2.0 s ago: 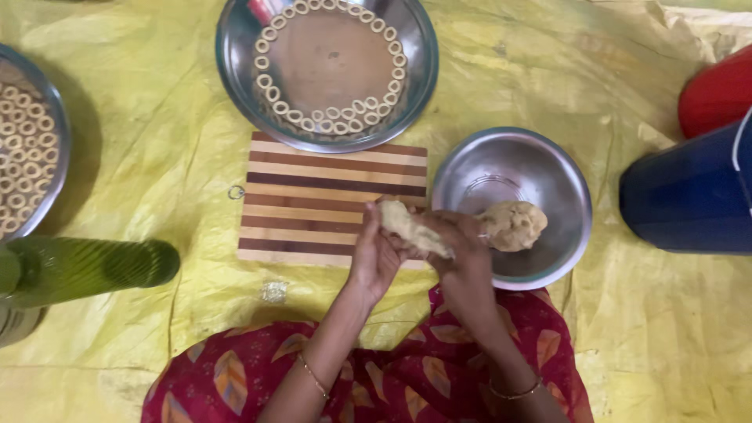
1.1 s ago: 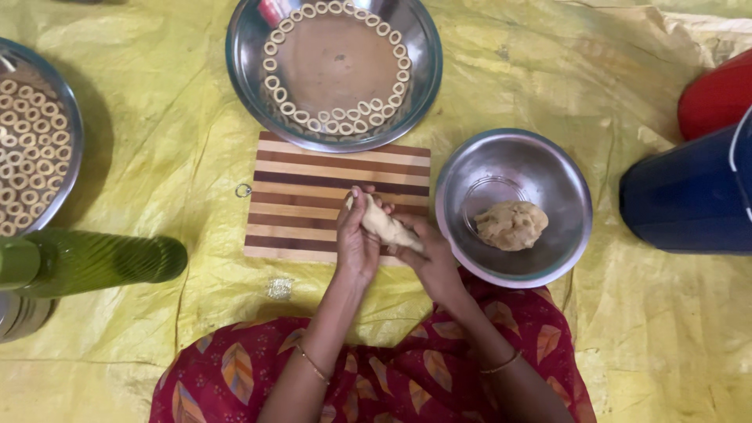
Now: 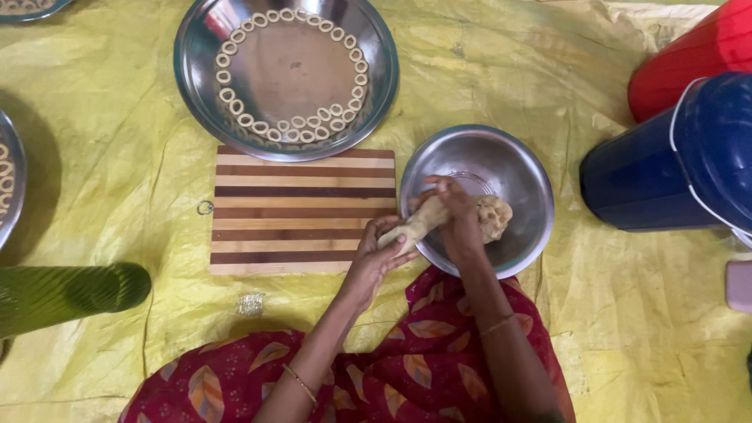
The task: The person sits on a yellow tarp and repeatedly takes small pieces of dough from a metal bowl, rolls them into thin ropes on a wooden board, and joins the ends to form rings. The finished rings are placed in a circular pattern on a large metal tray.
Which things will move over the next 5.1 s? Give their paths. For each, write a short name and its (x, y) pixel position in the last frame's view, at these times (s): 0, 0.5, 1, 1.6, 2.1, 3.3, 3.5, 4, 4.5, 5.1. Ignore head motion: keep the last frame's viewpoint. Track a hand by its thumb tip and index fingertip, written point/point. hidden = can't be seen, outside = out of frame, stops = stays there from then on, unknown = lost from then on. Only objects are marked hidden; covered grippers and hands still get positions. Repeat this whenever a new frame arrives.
elongated dough log: (414, 228) (413, 235) (427, 242) (424, 234) (418, 217) (421, 220) (405, 222) (422, 227) (422, 230) (402, 236)
left hand: (405, 234)/(402, 219) (422, 251)/(421, 252) (421, 253)/(427, 244) (431, 259)/(420, 236) (420, 250)/(403, 224) (428, 264)/(409, 233) (412, 247)/(390, 221) (435, 267)/(414, 236) (428, 256)/(426, 267) (379, 234)/(405, 226)
right hand: (441, 187)/(427, 183) (414, 189)/(398, 201) (443, 185)/(423, 202) (440, 174)/(424, 193) (463, 176)/(416, 178) (461, 174)/(416, 207) (457, 191)/(402, 198) (452, 175)/(424, 215) (445, 184)/(422, 221) (395, 214)/(380, 210)

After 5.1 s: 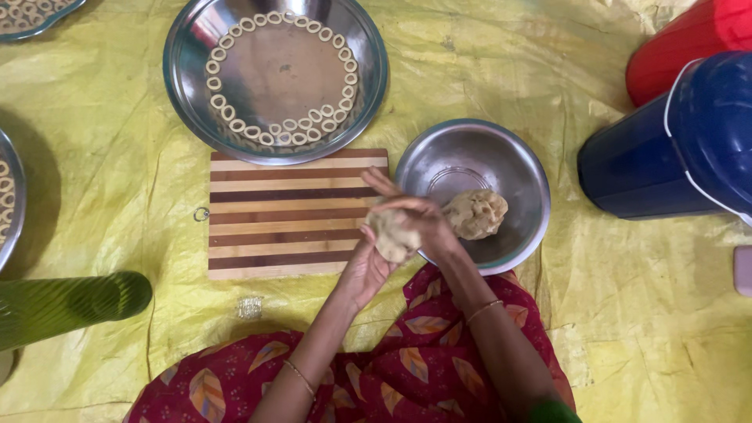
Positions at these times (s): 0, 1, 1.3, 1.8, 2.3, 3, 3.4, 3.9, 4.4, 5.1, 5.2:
elongated dough log: (394, 234) (405, 235) (389, 213) (399, 236) (380, 204) (396, 214) (395, 225) (374, 216) (405, 241) (405, 231) (407, 230)
left hand: (370, 233)/(397, 222) (420, 272)/(387, 200) (410, 257)/(368, 200) (399, 256)/(391, 235) (391, 235)/(358, 202) (412, 254)/(379, 214) (406, 254)/(400, 242) (394, 239)/(380, 208) (428, 272)/(419, 262) (420, 268)/(411, 237) (419, 267)/(398, 223)
right hand: (385, 212)/(370, 208) (423, 184)/(415, 209) (424, 186)/(396, 185) (395, 203)/(389, 217) (423, 177)/(393, 173) (416, 181)/(398, 182) (406, 190)/(373, 197) (403, 198)/(366, 192) (407, 191)/(403, 220) (436, 176)/(392, 216) (439, 176)/(408, 217)

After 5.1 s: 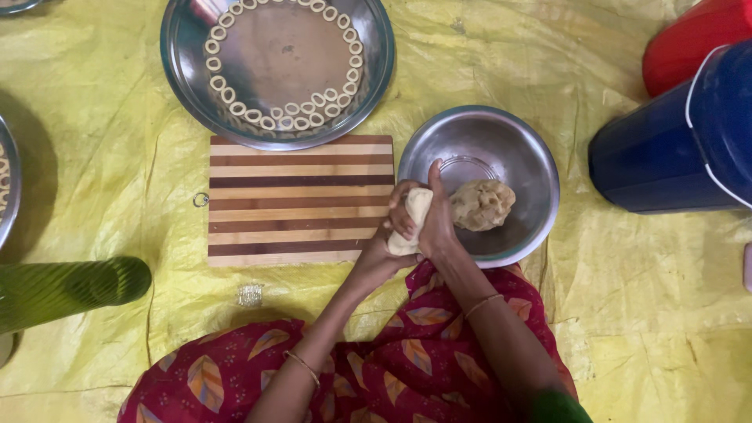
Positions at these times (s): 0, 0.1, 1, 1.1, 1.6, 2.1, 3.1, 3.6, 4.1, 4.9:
elongated dough log: (410, 221) (412, 219) (414, 200) (402, 203) (423, 216) (424, 265) (403, 220) (408, 224) (405, 229) (405, 219)
left hand: (425, 258)/(416, 227) (424, 257)/(402, 213) (414, 240)/(381, 192) (406, 237)/(380, 200) (415, 253)/(385, 214) (407, 253)/(411, 248) (425, 257)/(408, 225) (431, 260)/(418, 238) (402, 230)/(414, 236) (403, 232)/(405, 218)
right hand: (444, 165)/(397, 205) (447, 164)/(414, 206) (429, 179)/(393, 189) (435, 174)/(380, 191) (445, 169)/(410, 219) (439, 182)/(379, 233) (405, 178)/(386, 198) (422, 173)/(398, 193) (437, 164)/(402, 174) (451, 157)/(413, 155)

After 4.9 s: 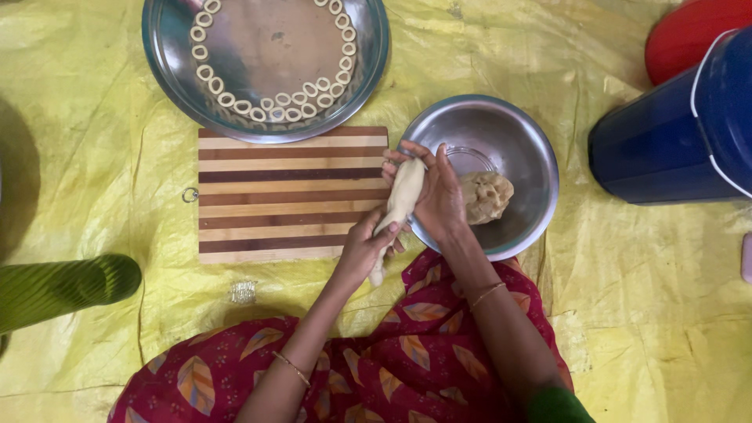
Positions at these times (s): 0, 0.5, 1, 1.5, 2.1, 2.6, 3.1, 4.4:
elongated dough log: (398, 211) (399, 233) (409, 249) (387, 237) (425, 218) (364, 193) (405, 218) (422, 214)
left hand: (397, 225)/(398, 210) (400, 231)/(408, 235) (378, 225)/(417, 240) (365, 213)/(408, 243) (427, 259)/(422, 250) (363, 202)/(344, 186) (411, 252)/(405, 207) (414, 263)/(396, 233)
right hand: (445, 147)/(405, 145) (416, 159)/(407, 183) (439, 150)/(407, 189) (450, 156)/(397, 155) (455, 147)/(437, 162) (414, 159)/(395, 159) (423, 154)/(407, 164) (462, 141)/(462, 179)

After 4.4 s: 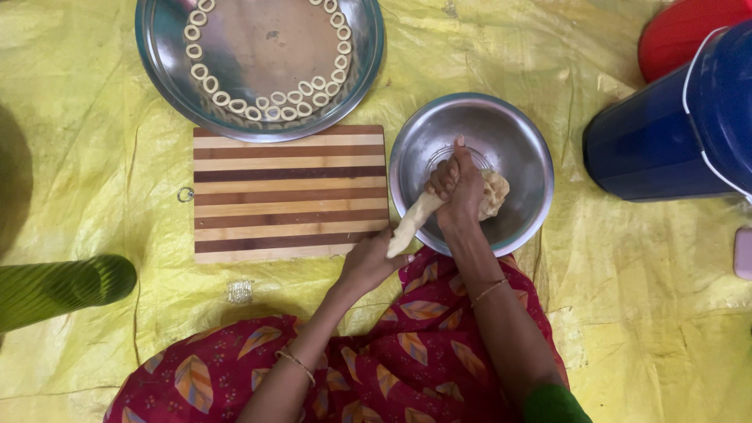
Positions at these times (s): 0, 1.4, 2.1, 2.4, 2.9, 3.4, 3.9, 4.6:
elongated dough log: (421, 211) (441, 160) (428, 174) (410, 189) (398, 195) stops
left hand: (413, 261)/(395, 231) (386, 210)/(390, 191) (373, 203)/(370, 186) (382, 212)/(372, 186) (365, 207)/(363, 190) (368, 211)/(364, 198) (360, 209)/(367, 191) (362, 211)/(367, 202)
right hand: (461, 139)/(461, 176) (478, 148)/(498, 122) (398, 192)/(392, 173) (380, 212)/(376, 181) (374, 213)/(373, 190) (379, 219)/(375, 196) stops

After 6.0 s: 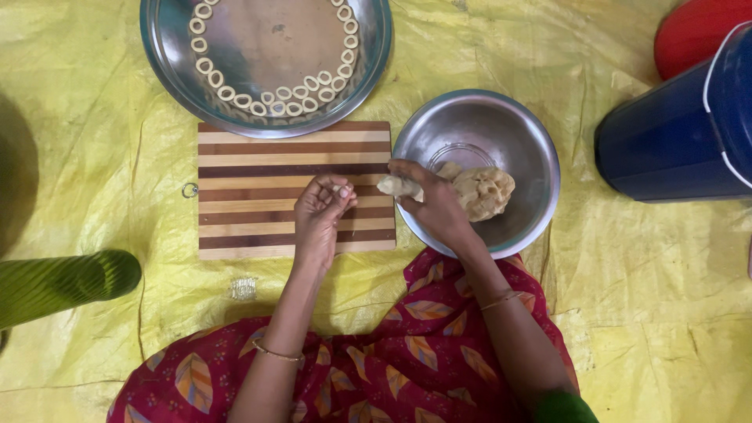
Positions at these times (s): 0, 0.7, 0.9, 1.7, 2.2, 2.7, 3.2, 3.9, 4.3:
elongated dough log: (416, 188) (417, 189) (418, 189) (437, 188) stops
small dough piece: (342, 190) (336, 190) (340, 195) hidden hidden hidden hidden (350, 282) hidden
left hand: (350, 190)/(347, 182) (349, 193)/(345, 178) (344, 202)/(350, 186) (356, 307)/(397, 213) (320, 301)/(357, 243) (290, 284)/(349, 235) (286, 269)/(325, 216) (287, 250)/(366, 212) (305, 259)/(351, 207)
right hand: (400, 200)/(393, 164) (406, 197)/(395, 156) (406, 197)/(396, 155) (366, 271)/(392, 214) (357, 256)/(354, 243) (308, 283)/(311, 234) (295, 270)/(308, 220) (419, 210)/(413, 150) (322, 245)/(360, 194)

